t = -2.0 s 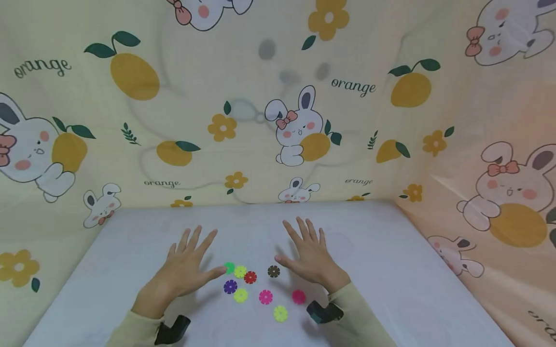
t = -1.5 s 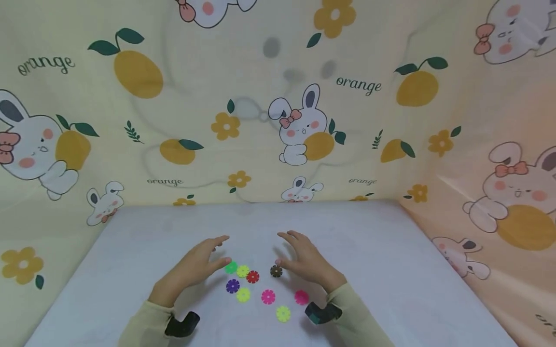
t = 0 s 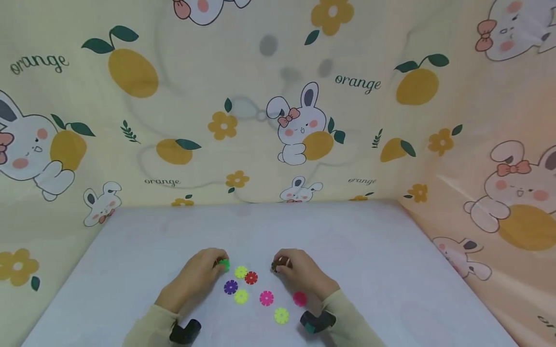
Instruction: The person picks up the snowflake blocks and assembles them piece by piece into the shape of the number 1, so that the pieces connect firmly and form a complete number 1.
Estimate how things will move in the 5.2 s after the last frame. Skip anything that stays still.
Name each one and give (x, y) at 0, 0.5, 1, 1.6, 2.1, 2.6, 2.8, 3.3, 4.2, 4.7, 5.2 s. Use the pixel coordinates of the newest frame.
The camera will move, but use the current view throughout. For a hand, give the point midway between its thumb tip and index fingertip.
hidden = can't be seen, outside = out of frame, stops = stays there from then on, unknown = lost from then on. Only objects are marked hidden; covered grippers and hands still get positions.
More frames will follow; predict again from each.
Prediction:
green snowflake block: (225, 263) (228, 255) (234, 254) (242, 256) (245, 259) (246, 261) (246, 262) (244, 258) (242, 261) (241, 262) (233, 253)
brown snowflake block: (281, 262) (276, 248) (271, 245) (261, 254) (258, 259) (257, 260) (257, 260) (255, 259) (253, 259) (251, 260) (243, 252)
left hand: (232, 266) (236, 257) (243, 258) (251, 256) (254, 259) (256, 263) (256, 263) (253, 259) (262, 262) (262, 262) (253, 254)
right hand: (279, 267) (277, 247) (274, 244) (265, 253) (261, 256) (259, 260) (259, 261) (262, 253) (259, 257) (261, 256) (268, 258)

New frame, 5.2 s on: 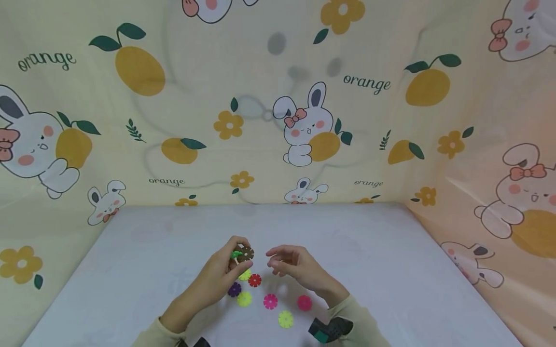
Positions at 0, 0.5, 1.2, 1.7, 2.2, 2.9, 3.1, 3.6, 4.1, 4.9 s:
pink snowflake block: (270, 301) (270, 301) (270, 302) (272, 287) (278, 255) (271, 253) (270, 253) (266, 257) (265, 258) (262, 261)
right hand: (273, 260) (273, 288) (274, 300) (275, 286) (279, 255) (273, 251) (272, 251) (269, 256) (268, 256) (263, 262)

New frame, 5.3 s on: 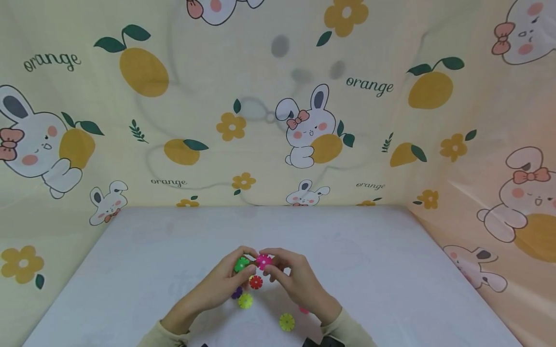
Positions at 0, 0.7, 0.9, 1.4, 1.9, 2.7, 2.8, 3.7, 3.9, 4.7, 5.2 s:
pink snowflake block: (304, 310) (304, 310) (304, 310) (304, 310) (304, 310) (304, 310) (304, 310) (306, 303) (302, 298) (285, 262) (287, 251)
right hand: (266, 261) (268, 261) (268, 263) (267, 260) (280, 260) (303, 280) (308, 282) (306, 303) (303, 298) (285, 262) (288, 251)

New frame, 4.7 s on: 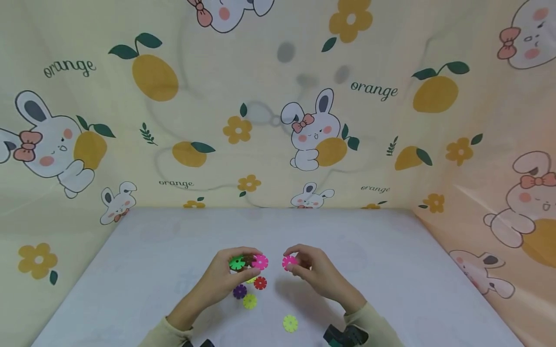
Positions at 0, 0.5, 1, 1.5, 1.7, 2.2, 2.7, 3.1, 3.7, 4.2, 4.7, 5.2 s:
green snowflake block: (237, 263) (238, 263) (239, 264) (240, 265) (237, 262) (241, 265) (241, 266) (243, 266) (243, 267) (241, 269) (241, 274) (242, 275)
pink snowflake block: (289, 262) (291, 252) (283, 256) (277, 259) (277, 259) (276, 261) stops
right hand: (289, 263) (292, 252) (287, 255) (279, 258) (279, 259) (277, 262) stops

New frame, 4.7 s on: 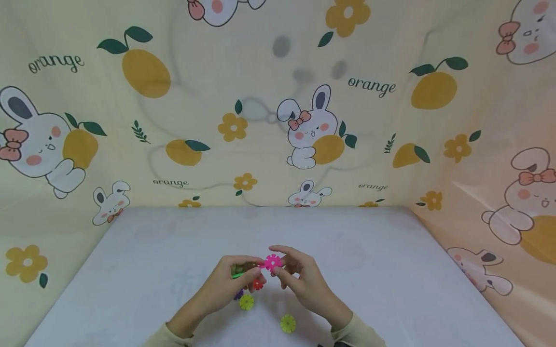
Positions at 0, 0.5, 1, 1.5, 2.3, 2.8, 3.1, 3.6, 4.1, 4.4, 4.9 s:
green snowflake block: (237, 275) (238, 276) hidden hidden hidden hidden hidden hidden hidden hidden (238, 296)
pink snowflake block: (261, 266) hidden hidden hidden (256, 268) (257, 269) (256, 269) (255, 270) (253, 271) (250, 273) (248, 279)
pink snowflake block: (273, 263) (271, 265) (269, 269) (267, 266) (260, 259) (261, 260) (260, 259) (262, 262) (263, 266) (260, 267) (257, 270)
neon yellow snowflake block: (288, 324) (288, 324) (288, 324) (288, 324) (288, 324) (288, 323) (284, 311) (283, 304) (286, 287) (284, 275) (283, 260)
right hand: (275, 260) (272, 264) (270, 267) (273, 264) (280, 293) (282, 307) (282, 306) (285, 305) (286, 287) (286, 273) (285, 259)

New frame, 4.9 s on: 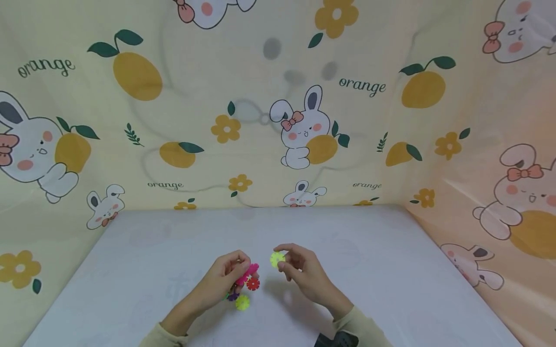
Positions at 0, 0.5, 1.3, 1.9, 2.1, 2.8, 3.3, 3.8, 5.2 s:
neon yellow snowflake block: (277, 259) (273, 261) (269, 266) (269, 267) (270, 267) (266, 269) (267, 270) (266, 271) (261, 264)
right hand: (280, 258) (275, 261) (271, 265) (272, 267) (272, 266) (270, 268) (271, 269) (270, 270) (270, 258)

